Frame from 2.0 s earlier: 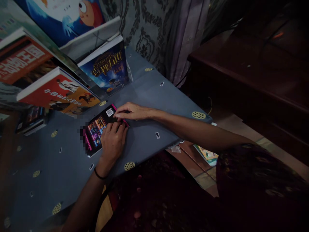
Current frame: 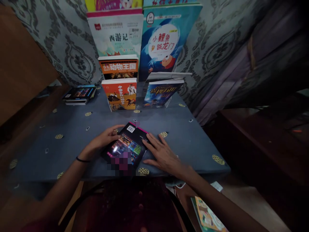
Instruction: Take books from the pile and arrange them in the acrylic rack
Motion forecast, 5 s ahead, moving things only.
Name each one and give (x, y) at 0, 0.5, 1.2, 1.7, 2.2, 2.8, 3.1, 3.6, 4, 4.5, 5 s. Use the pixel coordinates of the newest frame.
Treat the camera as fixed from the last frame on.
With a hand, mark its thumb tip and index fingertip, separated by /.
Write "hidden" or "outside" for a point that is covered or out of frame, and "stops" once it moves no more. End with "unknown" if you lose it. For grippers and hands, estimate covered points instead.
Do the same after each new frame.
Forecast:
purple and magenta book with black back cover: (127, 148) (144, 130) (141, 131) (148, 127) (147, 127) (146, 127) (155, 100) (182, 27) (181, 41) (175, 56) (170, 63)
left hand: (124, 136)/(125, 128) (123, 122)/(124, 131) (128, 126)/(127, 130) (133, 123)/(137, 126) (130, 124)/(137, 127) (128, 125)/(133, 129) (140, 97)/(139, 104) (156, 33)/(146, 47) (157, 46)/(152, 56) (152, 58)/(151, 61) (148, 61)/(153, 46)
right hand: (144, 161)/(141, 141) (150, 142)/(146, 142) (153, 142)/(152, 147) (162, 134)/(156, 134) (160, 130)/(155, 129) (157, 129)/(158, 134) (171, 100)/(172, 106) (200, 31)/(191, 34) (196, 43)/(188, 44) (181, 64)/(179, 64) (177, 68)/(176, 67)

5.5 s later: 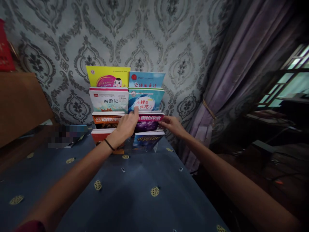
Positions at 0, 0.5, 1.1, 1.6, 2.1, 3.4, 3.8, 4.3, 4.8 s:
left hand: (129, 120)/(136, 110) (131, 125)/(134, 121) (131, 124)/(133, 119) (131, 124)/(133, 118) (132, 125)/(134, 119) (134, 126)/(138, 122) (137, 124)/(138, 121) (140, 124)/(140, 119) (141, 124)/(140, 120)
right hand: (157, 123)/(157, 122) (157, 122)/(156, 119) (156, 122)/(154, 119) (155, 120)/(154, 118) (155, 120)/(154, 119) (154, 121)/(154, 121) (162, 127)/(159, 125) (165, 138)/(160, 137) (159, 141)/(157, 134)

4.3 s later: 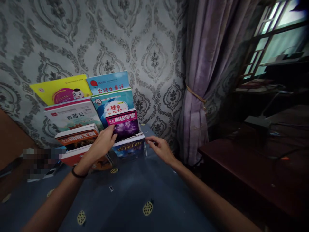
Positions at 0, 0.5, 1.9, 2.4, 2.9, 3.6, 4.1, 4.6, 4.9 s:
purple and magenta book with black back cover: (124, 125) (124, 125) (115, 130) (116, 130) (120, 115) (121, 114) stops
dark blue book with gold title: (129, 147) (129, 147) (136, 119) (135, 118) (124, 131) stops
left hand: (116, 133)/(117, 127) (116, 133)/(117, 128) (114, 122)/(116, 129) (114, 122)/(115, 129) (115, 124)/(112, 133) (117, 135)/(113, 126) unknown
right hand: (148, 141)/(143, 140) (141, 146)/(140, 138) (146, 114)/(147, 117) (144, 112)/(146, 117) (131, 122)/(135, 126) (130, 121)/(136, 126) (132, 121)/(135, 121) stops

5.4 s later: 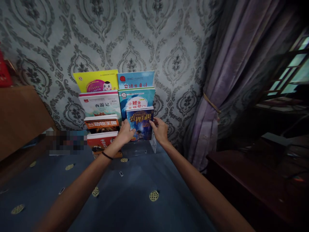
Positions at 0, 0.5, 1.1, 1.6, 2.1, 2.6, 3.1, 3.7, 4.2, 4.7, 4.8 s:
purple and magenta book with black back cover: (139, 109) (139, 109) (139, 109) (139, 109) (139, 109) (139, 109) (139, 109) (139, 109) (139, 109) (136, 137) (136, 141)
dark blue book with gold title: (140, 125) (140, 125) (140, 126) (140, 125) (141, 125) (140, 125) (140, 126) (144, 127) (143, 127) (146, 118) (146, 117)
left hand: (134, 129)/(132, 122) (135, 129)/(129, 114) (134, 128)/(129, 115) unknown
right hand: (150, 120)/(150, 118) (149, 119)/(153, 110) (148, 117)/(150, 106) (148, 118)/(154, 106) (149, 122)/(152, 117) (154, 128)/(151, 122) (148, 124)/(151, 118) (147, 122)/(150, 119) (144, 122)/(147, 116) (153, 111)/(153, 105) (155, 110)/(155, 103)

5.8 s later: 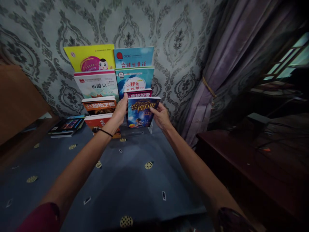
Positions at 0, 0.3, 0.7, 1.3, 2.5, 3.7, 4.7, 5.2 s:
purple and magenta book with black back cover: (140, 95) (139, 100) (138, 102) (140, 103) (141, 107) stops
dark blue book with gold title: (142, 113) (141, 120) stops
left hand: (127, 90)/(135, 96) (125, 91)/(131, 98) (124, 93)/(130, 100) (124, 94)/(131, 102) (106, 158)/(110, 153) (94, 124)/(98, 122) (98, 119)/(95, 117) (102, 118)/(97, 118)
right hand: (150, 107)/(150, 103) (147, 116)/(148, 111) (151, 118)/(151, 114) (154, 117)/(154, 111) (142, 137)/(142, 136) (110, 125)/(114, 122) (156, 125)/(160, 118) (151, 123)/(152, 116)

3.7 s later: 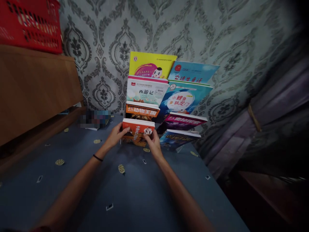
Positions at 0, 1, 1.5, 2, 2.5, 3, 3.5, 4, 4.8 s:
black book with blue trim and colorful thumbnails: (94, 118) (94, 118) (94, 118) (94, 118) (94, 118) (95, 119) (94, 121) (90, 134) (112, 168)
left hand: (129, 127)/(130, 125) (140, 124)/(133, 120) (143, 125)/(132, 121) (139, 124)/(134, 120) (104, 129)/(104, 125) (104, 126)/(103, 121) (98, 128)/(101, 126) (91, 143)/(98, 138) (122, 193)/(125, 181)
right hand: (144, 133)/(146, 129) (199, 148)/(204, 142) (189, 143)/(191, 136) (186, 141)/(186, 138) (175, 162)/(172, 161) (141, 165)/(138, 167) (142, 166)/(139, 167) (141, 166)/(139, 167) (136, 176)/(132, 171)

